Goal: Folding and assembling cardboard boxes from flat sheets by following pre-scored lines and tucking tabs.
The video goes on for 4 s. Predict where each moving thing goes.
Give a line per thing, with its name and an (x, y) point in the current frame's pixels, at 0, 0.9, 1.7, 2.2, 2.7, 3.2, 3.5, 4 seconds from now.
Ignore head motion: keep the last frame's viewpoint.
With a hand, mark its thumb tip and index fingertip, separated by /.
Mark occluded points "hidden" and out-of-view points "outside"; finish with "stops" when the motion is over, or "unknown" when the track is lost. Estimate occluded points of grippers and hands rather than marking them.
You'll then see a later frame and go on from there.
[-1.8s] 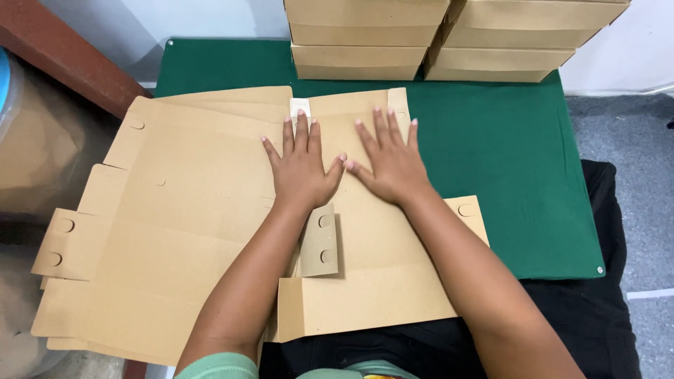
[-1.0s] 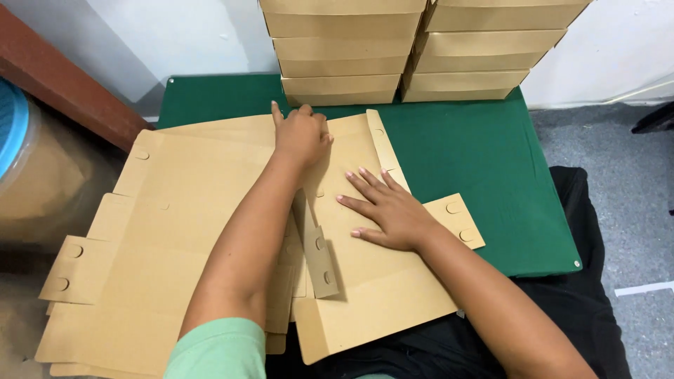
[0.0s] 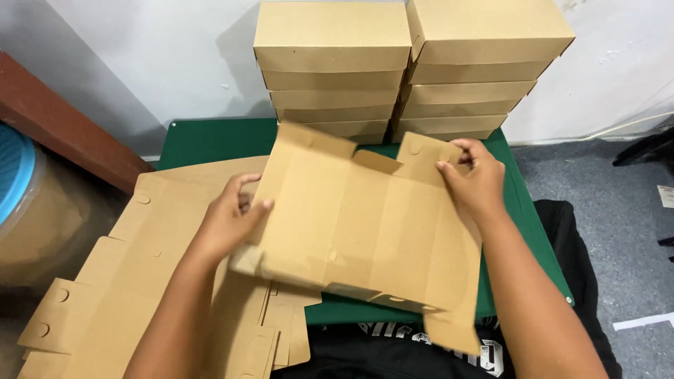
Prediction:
brown cardboard box blank with tabs: (361, 226) (345, 255) (339, 257) (336, 254) (336, 256) (339, 256) stops
left hand: (267, 203)/(256, 177) (378, 221)/(377, 195) (376, 228)/(377, 198) (380, 225)/(378, 198) (380, 223)/(372, 193) (380, 220)/(369, 190) (379, 220)/(370, 189) (375, 214)/(369, 188)
right hand: (440, 166)/(453, 144) (417, 199)/(411, 192) (373, 231)/(388, 195) (377, 214)/(389, 181) (379, 244)/(390, 205) (374, 200)/(398, 175) (378, 224)/(397, 195) (380, 216)/(391, 186)

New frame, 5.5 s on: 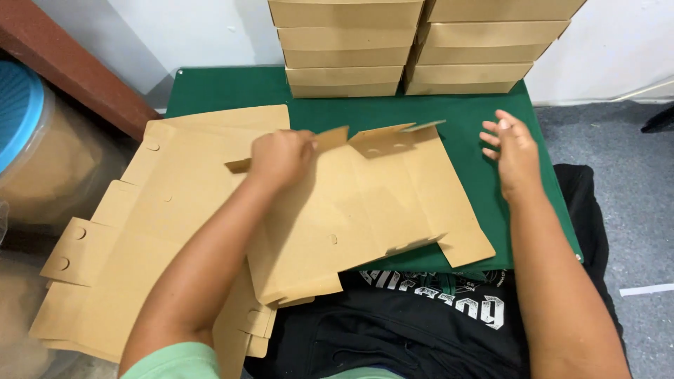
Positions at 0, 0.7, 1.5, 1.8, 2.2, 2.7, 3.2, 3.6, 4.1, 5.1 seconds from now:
brown cardboard box blank with tabs: (353, 208) (318, 205) (318, 201) (322, 197) (326, 194) (324, 195) (342, 188) stops
left hand: (312, 144)/(314, 143) (244, 180)/(225, 147) (385, 83)/(381, 126) (375, 106)/(369, 118) (360, 91)/(360, 94) (368, 110)/(369, 110) (390, 116)/(388, 110) (389, 122)/(386, 110) (388, 122)/(386, 112) (393, 126)/(396, 104)
right hand: (505, 124)/(500, 113) (445, 143)/(448, 141) (383, 133)/(380, 114) (371, 152)/(388, 123) (407, 142)/(401, 148) (406, 114)/(401, 115) (418, 117)/(415, 116) (405, 119)/(405, 119) (403, 118)/(404, 122) (408, 108)/(410, 112)

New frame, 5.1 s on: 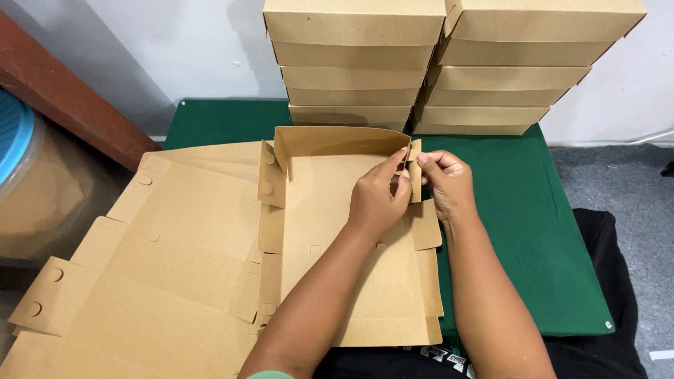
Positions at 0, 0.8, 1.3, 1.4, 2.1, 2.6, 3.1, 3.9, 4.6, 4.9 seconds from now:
brown cardboard box blank with tabs: (345, 236) (347, 234) (349, 235) (350, 234) (341, 218) (334, 213) stops
left hand: (401, 174)/(405, 152) (428, 203)/(411, 149) (458, 241)/(414, 206) (453, 253)/(413, 218) (405, 200)/(400, 203) (395, 184)/(388, 181) (387, 181)/(389, 171) (379, 181)/(384, 171) (384, 178)/(391, 173) (395, 182)/(388, 175)
right hand: (417, 154)/(419, 158) (425, 160)/(429, 165) (422, 176)/(422, 182) (423, 176)/(422, 180) (410, 186)/(415, 184) (410, 184)/(416, 186) (403, 179)/(410, 182) (401, 180)/(411, 186) (398, 180)/(409, 188) (401, 177)/(411, 182)

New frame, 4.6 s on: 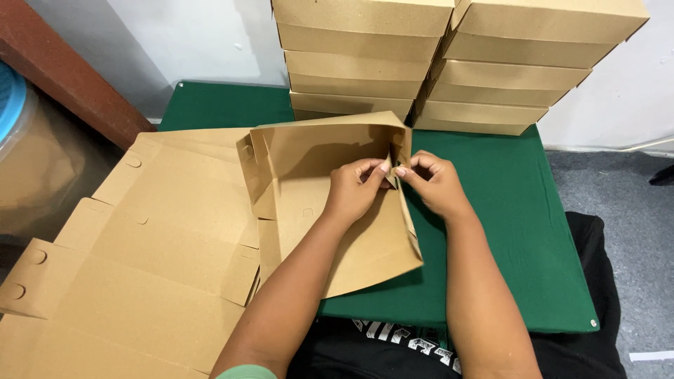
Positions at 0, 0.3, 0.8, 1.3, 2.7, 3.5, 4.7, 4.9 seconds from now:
brown cardboard box blank with tabs: (329, 198) (333, 197) (331, 197) (328, 197) (326, 193) (336, 202) (354, 157) (351, 152)
left hand: (383, 168)/(391, 164) (394, 172)/(387, 165) (388, 185)/(383, 185) (393, 182)/(386, 172) (395, 164)/(376, 144) (413, 187)/(411, 178) (309, 191)/(253, 179) (330, 216)/(248, 183)
right hand: (396, 171)/(407, 179) (400, 169)/(409, 174) (400, 172)/(407, 179) (397, 175)/(408, 179) (393, 171)/(401, 158) (406, 162)/(407, 158) (469, 144)/(447, 141) (500, 152)/(444, 130)

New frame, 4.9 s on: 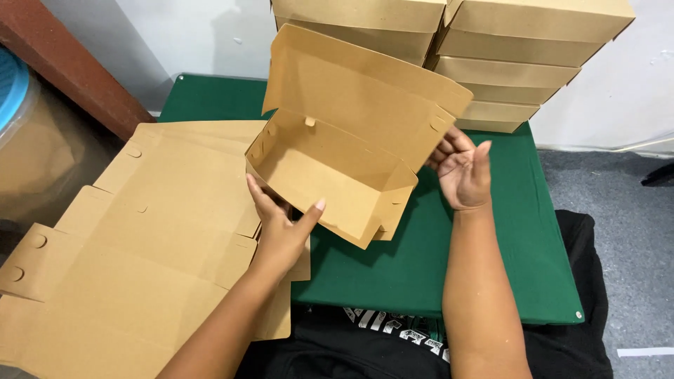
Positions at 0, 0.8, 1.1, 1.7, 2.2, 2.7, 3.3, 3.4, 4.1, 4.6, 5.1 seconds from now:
brown cardboard box blank with tabs: (348, 142) (371, 156) (363, 162) (370, 164) (371, 182) (369, 169) (365, 178) (365, 181) (347, 172) (344, 173) (339, 170)
left hand: (326, 203)/(247, 171) (335, 171)/(362, 104) (321, 178)/(351, 113) (317, 168)/(327, 106) (329, 183)/(353, 142) (312, 156)/(316, 152) (315, 157)/(321, 143) (315, 159)/(322, 143) (437, 209)/(395, 204) (423, 195)/(405, 202) (401, 184)/(397, 175)
right hand: (493, 145)/(438, 124) (431, 142)/(428, 139) (422, 167)/(413, 152) (419, 156)/(415, 135) (443, 163)/(424, 162) (460, 141)/(440, 132) (457, 162)/(452, 161) (461, 163)/(454, 159) (440, 151)/(441, 160) (425, 168)/(428, 180) (420, 180)/(421, 185)

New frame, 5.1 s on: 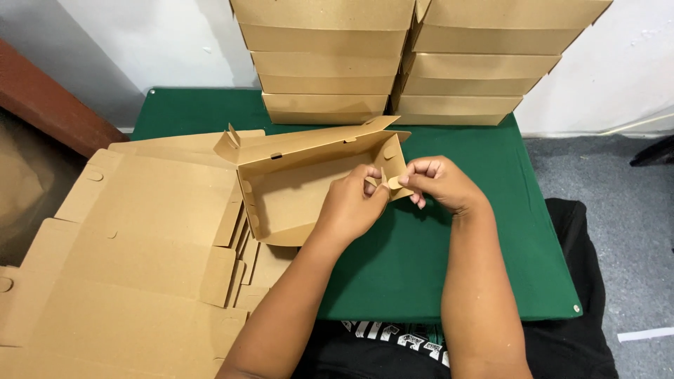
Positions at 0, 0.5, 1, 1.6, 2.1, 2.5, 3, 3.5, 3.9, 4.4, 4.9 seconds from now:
left hand: (383, 190)/(378, 180) (379, 191)/(375, 180) (376, 188)/(373, 177) (375, 179)/(376, 168) (387, 183)/(380, 168) (390, 182)/(380, 168) (389, 185)/(380, 170) (389, 188)/(382, 167) (400, 195)/(395, 174) (397, 174)/(378, 148) (399, 116)/(380, 160)
right hand: (403, 183)/(404, 188) (393, 183)/(397, 187) (387, 181)/(391, 185) (389, 177)/(397, 182) (390, 174)/(397, 180) (405, 167)/(398, 175) (396, 176)/(396, 181) (391, 177)/(394, 176) (416, 145)/(410, 143) (402, 156)/(414, 128) (406, 171)/(401, 144)

